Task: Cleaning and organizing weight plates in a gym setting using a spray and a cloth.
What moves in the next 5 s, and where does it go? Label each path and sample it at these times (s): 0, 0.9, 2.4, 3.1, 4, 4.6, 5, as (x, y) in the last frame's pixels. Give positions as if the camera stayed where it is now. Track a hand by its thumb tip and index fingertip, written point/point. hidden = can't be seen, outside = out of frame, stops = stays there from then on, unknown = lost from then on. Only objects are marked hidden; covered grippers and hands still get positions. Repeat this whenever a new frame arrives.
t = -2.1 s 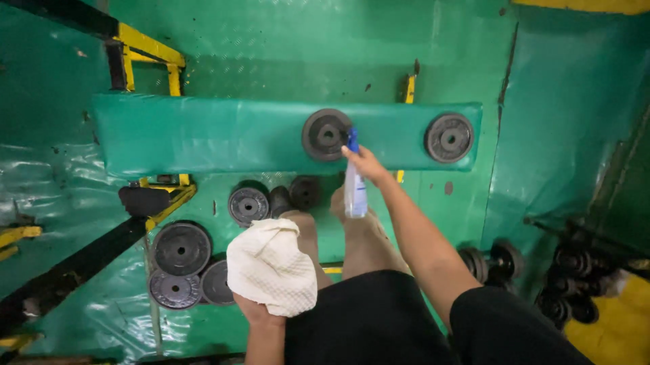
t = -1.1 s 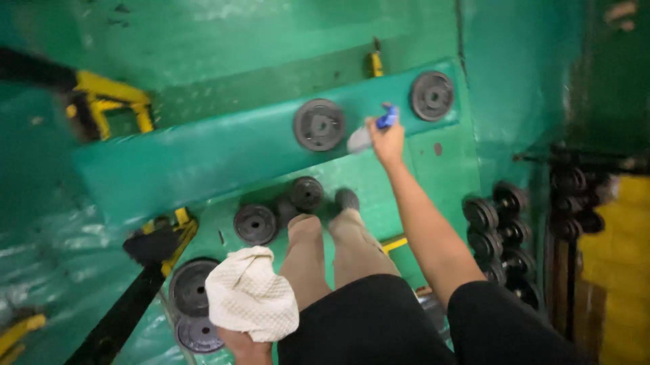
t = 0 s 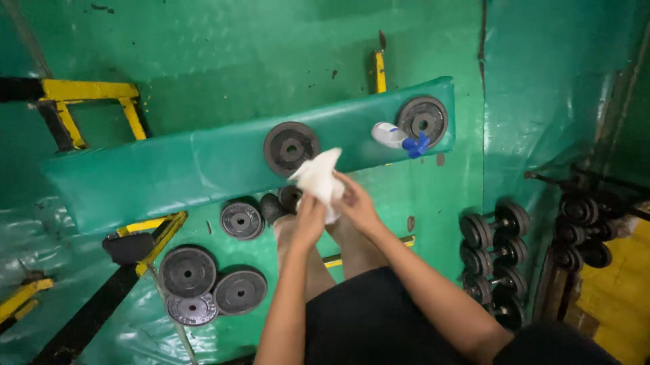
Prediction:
white cleaning cloth: (320, 182) (310, 132) (290, 180) (262, 289) outside outside outside
black round weight plate: (291, 149) (291, 149) (286, 191) (234, 312) outside outside outside
left hand: (320, 200)/(313, 185) (274, 184)/(266, 179) (278, 201)/(285, 208) (187, 305)/(222, 271) outside outside outside
right hand: (338, 193)/(344, 175) (297, 170)/(306, 144) (289, 183)/(293, 170) (290, 284)/(282, 266) outside outside outside

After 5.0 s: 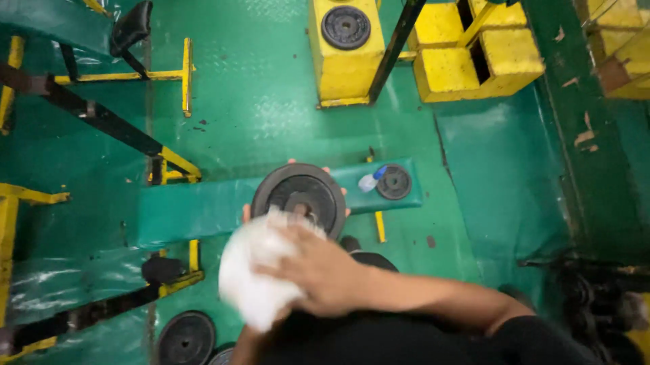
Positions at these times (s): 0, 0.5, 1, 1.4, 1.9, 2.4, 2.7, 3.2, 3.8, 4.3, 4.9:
white cleaning cloth: (262, 269) (277, 233) (220, 264) (233, 220) (224, 269) (268, 265) (304, 241) (304, 214) (288, 184) (293, 201) (293, 213)
black round weight plate: (299, 207) (320, 216) (236, 247) (216, 270) (208, 261) (250, 261) (290, 264) (290, 229) (281, 198) stops
left hand: (231, 212)/(282, 164) (247, 220)/(285, 182) (179, 238)/(227, 201) (172, 253)/(217, 225) (167, 252)/(217, 221) (212, 257)/(249, 234) (251, 250)/(281, 237) (277, 215)/(273, 220) (270, 186)/(269, 182) (270, 184)/(270, 179) (265, 187)/(264, 178)
right hand: (292, 289)/(263, 254) (301, 263)/(269, 233) (232, 293)/(203, 264) (243, 237)/(224, 213) (245, 292)/(210, 269) (280, 269)/(268, 241) (312, 227)/(299, 233) (322, 202)/(313, 204) (277, 195)/(275, 181) (290, 211)/(289, 198) (287, 216)/(286, 212)

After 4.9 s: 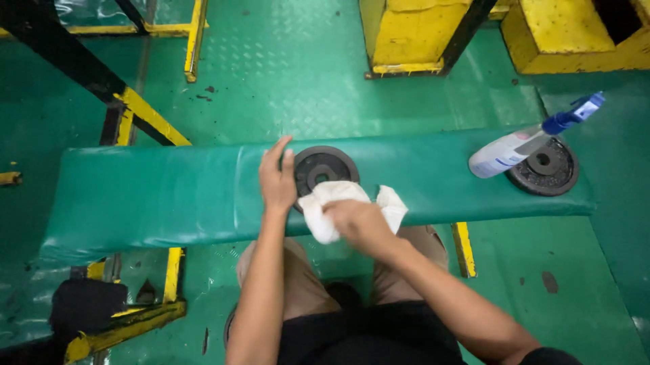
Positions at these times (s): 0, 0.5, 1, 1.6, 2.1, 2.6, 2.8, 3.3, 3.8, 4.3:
white cleaning cloth: (345, 208) (343, 193) (330, 186) (312, 190) (317, 206) (322, 193) (319, 193) (333, 178) (321, 195) (310, 203)
left hand: (294, 153)/(291, 139) (306, 175)/(287, 157) (357, 182)/(328, 146) (336, 186)/(305, 150) (344, 221)/(324, 189) (348, 171)/(316, 137) (348, 196)/(307, 168) (362, 201)/(352, 168) (348, 190)/(320, 155) (323, 205)/(308, 178)
right hand: (335, 214)/(330, 207) (354, 136)/(363, 133) (371, 149)/(366, 145) (376, 148)/(368, 146) (375, 147)/(368, 149) (375, 148)/(369, 151) (374, 149)/(368, 151) (388, 148)/(373, 154) stops

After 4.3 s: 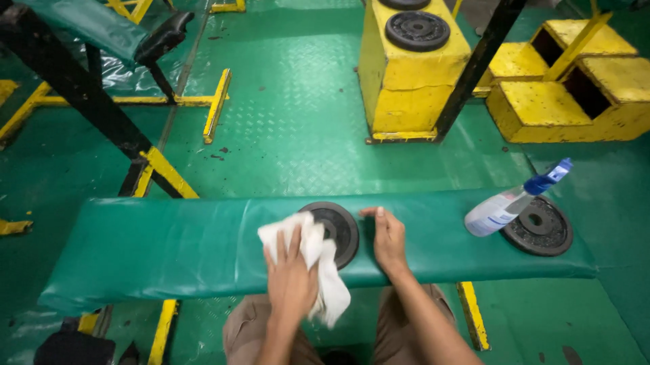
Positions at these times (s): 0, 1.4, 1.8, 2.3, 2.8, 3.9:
white cleaning cloth: (307, 259) (351, 277) (330, 237) (344, 252) (341, 226) (359, 245)
left hand: (320, 260)/(306, 233) (334, 260)/(334, 248) (298, 221)/(290, 207) (294, 218)/(291, 209) (295, 215)/(292, 214) (312, 235)/(304, 211)
right hand: (381, 209)/(365, 213) (363, 272)/(363, 245) (310, 239)/(313, 219) (341, 264)/(342, 247) (333, 228)/(339, 206) (338, 242)/(345, 224)

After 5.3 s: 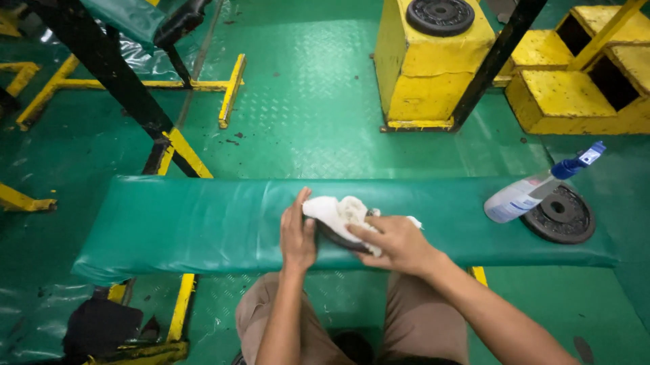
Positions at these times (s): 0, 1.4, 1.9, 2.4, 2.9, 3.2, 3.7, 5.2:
clear spray bottle with blue trigger: (532, 191) (532, 191) (445, 237) (429, 278) (424, 236) (535, 208) (537, 214) (532, 211)
white cleaning cloth: (347, 218) (365, 218) (280, 193) (291, 198) (293, 200) (295, 203) (330, 265) (377, 203)
black round weight plate: (341, 229) (357, 218) stops
left hand: (312, 217)/(304, 190) (349, 228)/(336, 188) (259, 210)/(259, 200) (261, 210)/(260, 199) (268, 208)/(269, 201) (271, 208)/(268, 199) (351, 286)/(338, 268) (337, 204)/(330, 189)
right hand: (361, 257)/(347, 227) (527, 196)/(627, 185) (435, 196)/(419, 195) (400, 230)/(397, 248) (446, 198)/(426, 185) (562, 182)/(577, 168) (509, 218)/(568, 210) (359, 207)/(361, 188)

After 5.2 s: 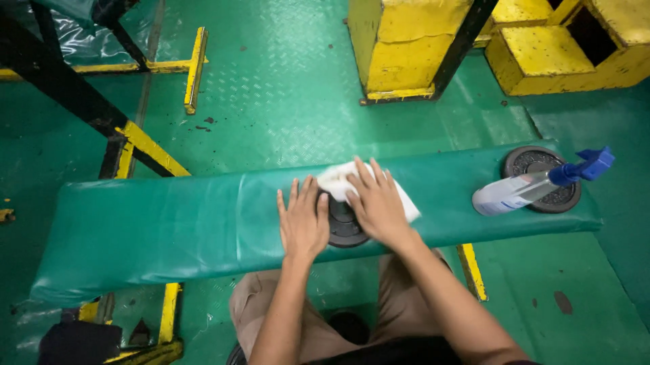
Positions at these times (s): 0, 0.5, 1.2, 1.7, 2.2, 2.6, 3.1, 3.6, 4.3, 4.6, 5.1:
white cleaning cloth: (366, 190) (350, 238) (338, 227) (342, 235) (363, 240) (402, 247) (353, 191) (335, 197) (350, 206) (345, 207) (343, 209)
left hand: (324, 195)/(315, 177) (310, 206)/(311, 183) (322, 208)/(311, 192) (333, 220)/(330, 213) (334, 233)/(332, 232) (343, 252)/(341, 242) (330, 209)/(320, 184) (318, 223)/(306, 198) stops
right hand: (347, 195)/(348, 175) (369, 250)/(364, 243) (337, 237)/(334, 205) (358, 244)/(357, 221) (400, 224)/(395, 203) (438, 213)/(439, 199) (337, 198)/(346, 165) (330, 229)/(327, 198) (347, 208)/(343, 185) (349, 252)/(338, 232) (330, 224)/(326, 200)

